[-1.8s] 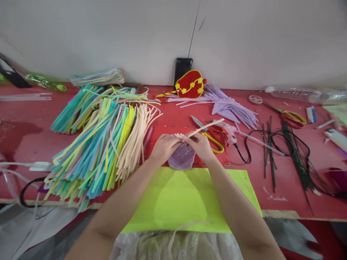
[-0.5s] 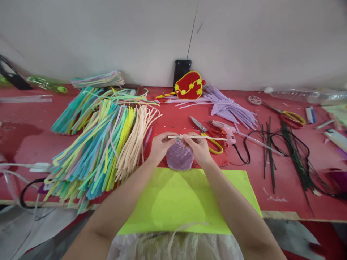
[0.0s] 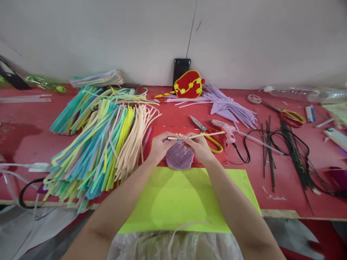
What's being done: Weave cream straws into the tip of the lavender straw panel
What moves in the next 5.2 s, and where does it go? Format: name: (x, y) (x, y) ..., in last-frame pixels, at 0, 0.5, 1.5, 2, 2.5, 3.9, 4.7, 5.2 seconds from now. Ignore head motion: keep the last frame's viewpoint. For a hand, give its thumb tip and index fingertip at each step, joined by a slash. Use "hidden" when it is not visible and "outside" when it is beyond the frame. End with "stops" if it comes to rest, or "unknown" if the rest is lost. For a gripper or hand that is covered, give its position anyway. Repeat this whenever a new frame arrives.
cream pipe-cleaner straw: (197, 136) (197, 135) (195, 136) (196, 134) (193, 126) (180, 125) (181, 124) (173, 130)
left hand: (179, 140)/(178, 138) (179, 140)/(177, 140) (178, 138)/(175, 138) (178, 140)/(175, 139) (180, 143)/(179, 143) (183, 146)/(183, 145) (181, 145)/(183, 145) (182, 146)/(182, 152)

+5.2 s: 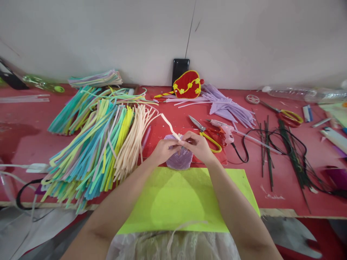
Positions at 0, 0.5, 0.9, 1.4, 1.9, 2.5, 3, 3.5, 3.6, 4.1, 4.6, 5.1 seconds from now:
cream pipe-cleaner straw: (172, 130) (180, 124) (190, 122) (193, 122) (198, 125) (190, 127) (192, 126) (189, 126) (188, 126) (191, 128) stops
left hand: (181, 146)/(181, 152) (181, 144)/(183, 142) (179, 139)/(177, 140) (177, 137)/(173, 141) (171, 140)/(168, 132) (183, 159)/(178, 142) stops
right hand: (179, 142)/(183, 144) (183, 137)/(185, 140) (184, 135)/(185, 138) (184, 135)/(184, 138) (191, 127)/(189, 132) (180, 130)/(182, 137) (181, 130)/(183, 136) (182, 130)/(187, 130) (182, 130)/(187, 130) (183, 131)/(185, 131) stops

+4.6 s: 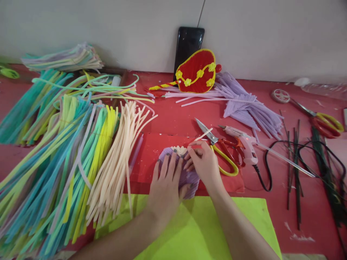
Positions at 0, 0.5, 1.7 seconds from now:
right hand: (188, 146)/(190, 147) (187, 146)/(189, 147) (220, 155)/(227, 145)

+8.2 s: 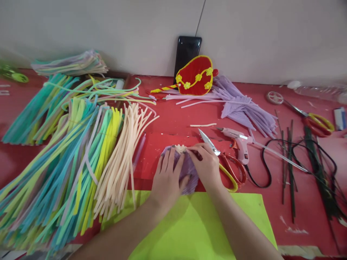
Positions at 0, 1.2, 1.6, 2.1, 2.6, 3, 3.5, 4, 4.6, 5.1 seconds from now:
pink hot glue gun: (239, 140) (239, 140) (239, 140) (239, 140) (239, 140) (242, 140) (252, 134) (228, 130) (215, 135) (217, 136)
left hand: (186, 174)/(182, 155) (185, 172)/(179, 153) (184, 173)/(181, 156) (185, 173)/(181, 157) (184, 171)/(180, 155) (171, 158)/(172, 147) (164, 154)/(168, 145) (183, 168)/(183, 150) (189, 172)/(186, 153) (189, 171)/(186, 154)
right hand: (190, 149)/(187, 150) (190, 149)/(189, 151) (190, 149)/(190, 152) (190, 149)/(189, 152) (234, 142)/(237, 145) (237, 143)/(245, 146) (253, 142)/(256, 142) (228, 141)/(235, 138) (214, 146)/(219, 142) (215, 145)/(222, 143)

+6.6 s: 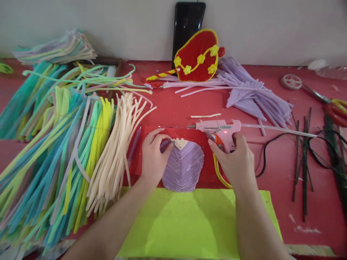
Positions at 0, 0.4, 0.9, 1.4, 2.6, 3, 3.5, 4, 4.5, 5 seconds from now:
short V-shaped cream straw piece: (181, 148) (182, 149) (189, 174) stops
pink hot glue gun: (222, 130) (223, 130) (217, 137) (215, 140) (220, 139) (223, 137) (211, 137) (206, 137) stops
left hand: (170, 143)/(171, 140) (171, 144)/(173, 144) (181, 164)/(183, 166) stops
right hand: (210, 141)/(225, 138) (212, 142)/(226, 138) (213, 150)/(223, 144) (215, 154)/(222, 148) (220, 153)/(228, 152) (222, 151)/(231, 150) (208, 151)/(217, 150) (205, 150)/(212, 148) (204, 149)/(211, 148) (207, 151)/(214, 150)

